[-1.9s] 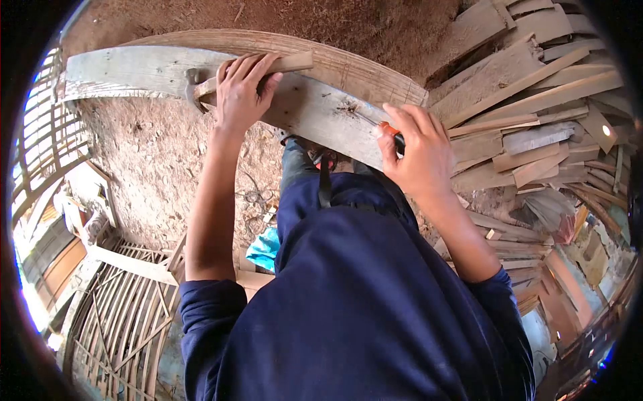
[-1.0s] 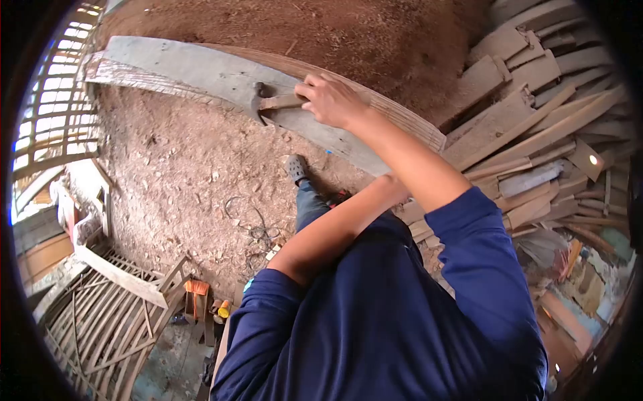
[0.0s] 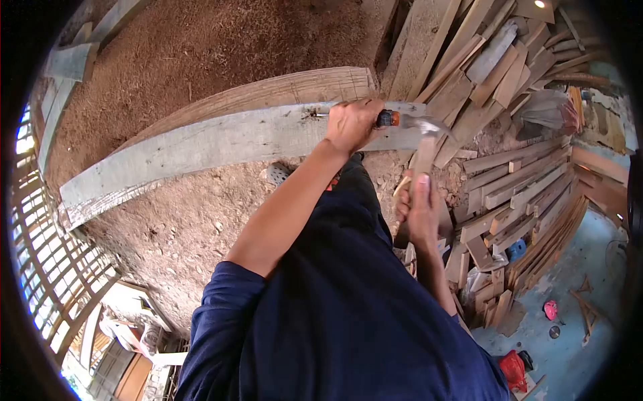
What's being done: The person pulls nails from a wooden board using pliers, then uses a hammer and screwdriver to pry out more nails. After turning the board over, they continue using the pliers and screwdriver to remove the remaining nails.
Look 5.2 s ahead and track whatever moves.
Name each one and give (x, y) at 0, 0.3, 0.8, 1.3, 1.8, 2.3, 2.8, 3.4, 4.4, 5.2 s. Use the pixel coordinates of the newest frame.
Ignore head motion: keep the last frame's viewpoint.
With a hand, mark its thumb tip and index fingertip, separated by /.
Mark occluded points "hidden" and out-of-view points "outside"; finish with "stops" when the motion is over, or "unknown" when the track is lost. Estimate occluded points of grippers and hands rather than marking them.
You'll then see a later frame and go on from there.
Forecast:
claw hammer with wooden handle: (423, 165) (418, 164) (483, 181) (472, 173) (406, 144) (379, 128) (381, 129) (382, 123) (469, 139) (463, 142)
orange and black screwdriver: (364, 117) (362, 118) (362, 117) (359, 116) (343, 121) (287, 111) (314, 172) (345, 127) (348, 108) (347, 110)
left hand: (386, 124)/(377, 113) (384, 124)/(375, 113) (383, 120)/(372, 112) (387, 118)/(370, 109) (374, 121)/(364, 115) (282, 96)/(276, 109) (341, 161)/(330, 164) (371, 131)/(361, 122) (369, 113)/(369, 102) (362, 115)/(353, 106)
right hand: (427, 176)/(412, 175) (455, 177)/(443, 171) (468, 180)/(457, 174) (455, 172)/(439, 174) (398, 148)/(396, 147) (376, 136)/(386, 115) (374, 136)/(385, 120) (376, 137)/(385, 117) (465, 154)/(454, 150) (469, 155)/(455, 151)

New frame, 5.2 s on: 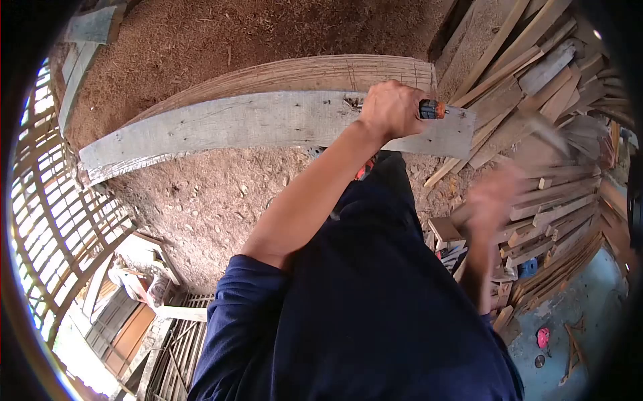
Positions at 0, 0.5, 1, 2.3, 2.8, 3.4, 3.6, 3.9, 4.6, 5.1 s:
claw hammer with wooden handle: (514, 168) (494, 167) (478, 167) (455, 129) (456, 128) (455, 127) (455, 127) (456, 126) (482, 160) (482, 169)
orange and black screwdriver: (407, 108) (399, 107) (400, 106) (305, 89) (293, 132) (301, 103) (322, 111) (401, 127) (406, 112) (404, 112)
left hand: (423, 118)/(414, 105) (425, 119)/(415, 104) (422, 114)/(413, 105) (332, 73)/(328, 79) (309, 103)/(307, 126) (296, 84)/(286, 90) (357, 98)/(349, 107) (435, 138)/(423, 134) (430, 115)/(420, 111) (429, 119)/(423, 115)
right hand: (517, 183)/(505, 175) (488, 174)/(475, 172) (492, 184)/(486, 182) (448, 131)/(466, 118) (448, 130)/(466, 115) (447, 130)/(466, 115) (447, 130)/(466, 115) (448, 131)/(464, 116) (484, 167)/(469, 165) (487, 179)/(471, 180)

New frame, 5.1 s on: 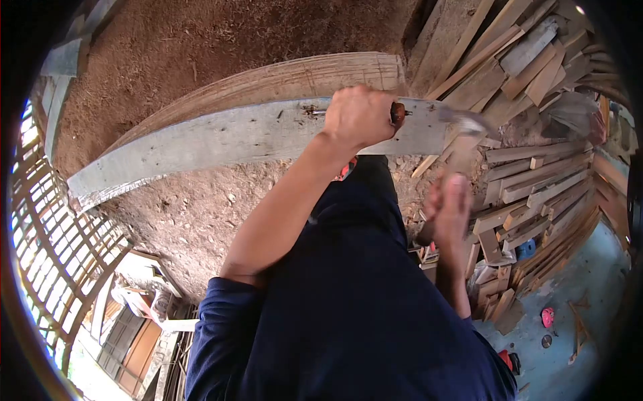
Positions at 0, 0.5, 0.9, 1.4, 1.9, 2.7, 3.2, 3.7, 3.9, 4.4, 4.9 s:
claw hammer with wooden handle: (458, 165) (506, 193) (435, 166) (488, 178) (505, 188) (404, 123) (404, 124) (401, 122) (406, 135) (370, 159) (413, 166)
orange and black screwdriver: (368, 112) (367, 111) (365, 110) (366, 109) (364, 107) (334, 128) (266, 124) (340, 200) (230, 173) (203, 110) (205, 109)
left hand: (395, 117)/(389, 114) (394, 115)/(386, 112) (391, 112)/(388, 109) (391, 110)/(382, 108) (387, 110)/(380, 107) (354, 123)/(341, 129) (287, 109)/(277, 105) (367, 195)/(352, 203) (255, 145)/(242, 156) (224, 97)/(209, 103) (223, 97)/(210, 102)
right hand: (464, 177)/(447, 178) (493, 184)/(476, 176) (450, 179)/(440, 182) (487, 177)/(468, 173) (472, 168)/(456, 167) (402, 129)/(412, 110) (399, 130)/(410, 117) (400, 131)/(406, 119) (399, 148)/(406, 137) (370, 161)/(364, 164) (393, 163)/(386, 161)

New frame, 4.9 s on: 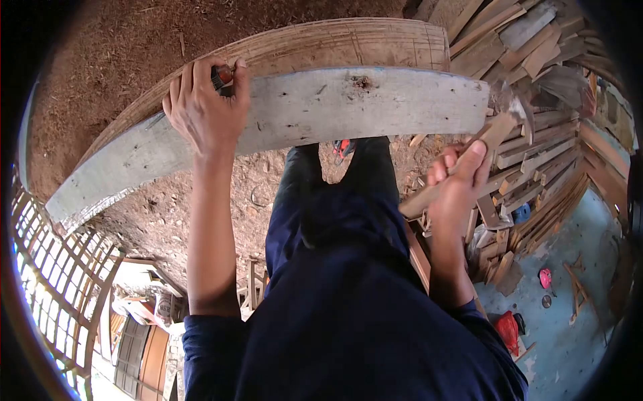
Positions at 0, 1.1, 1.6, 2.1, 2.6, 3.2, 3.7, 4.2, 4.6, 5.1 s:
claw hammer with wooden handle: (479, 148) (389, 147) (382, 137) (388, 149) (346, 176) (373, 153) (373, 170) (311, 124) (353, 131) (537, 201)
orange and black screwdriver: (214, 80) (213, 79) (217, 76) (223, 71) (221, 73) (215, 79) (203, 114) (181, 144) (175, 183) (224, 199)
left hand: (241, 62)/(221, 71) (239, 61)/(221, 71) (238, 62)/(218, 69) (236, 64)/(217, 70) (237, 63)/(217, 68) (239, 61)/(218, 70) (247, 93)/(221, 94) (202, 147)/(190, 114) (204, 173)/(179, 151) (247, 181)/(240, 184)
right hand: (461, 145)/(446, 141) (418, 149)/(409, 125) (409, 151)/(398, 118) (399, 168)/(398, 133) (367, 186)/(358, 153) (377, 175)/(377, 137) (383, 185)/(378, 156) (330, 144)/(319, 117) (350, 196)/(332, 165) (436, 283)/(441, 232)

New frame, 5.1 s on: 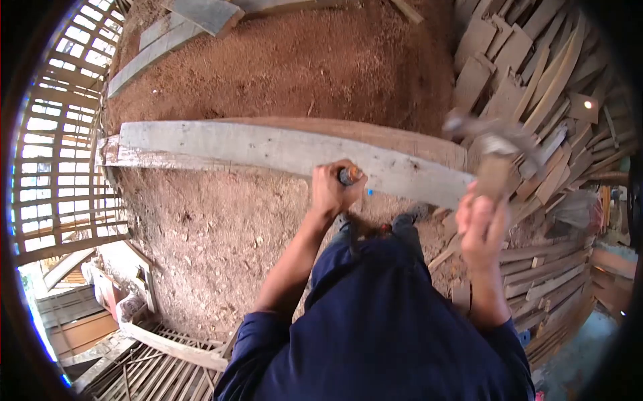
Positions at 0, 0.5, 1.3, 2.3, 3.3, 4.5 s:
claw hammer with wooden handle: (490, 185) (430, 205) (342, 163) (349, 166) stops
orange and black screwdriver: (347, 176) (347, 183) (284, 135) stops
left hand: (361, 175)/(355, 176) (362, 181)/(356, 180) (283, 149)/(286, 122) (355, 250)/(347, 237) (399, 251)/(392, 247) (439, 307)/(435, 298)
right hand: (448, 210)/(448, 192) (425, 217)/(434, 200) (346, 172)/(348, 151) (429, 300)/(419, 300) (431, 343)/(426, 341) (456, 350)/(457, 353)

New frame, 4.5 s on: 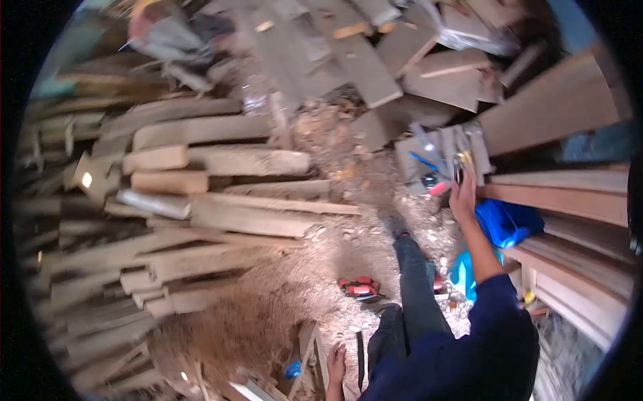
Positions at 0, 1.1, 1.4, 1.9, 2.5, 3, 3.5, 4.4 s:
black-handled pincer pliers: (459, 170) outside outside outside outside outside stops
left hand: (344, 349)/(340, 344) outside outside outside outside unknown
right hand: (452, 183)/(460, 169) outside outside outside outside outside outside outside

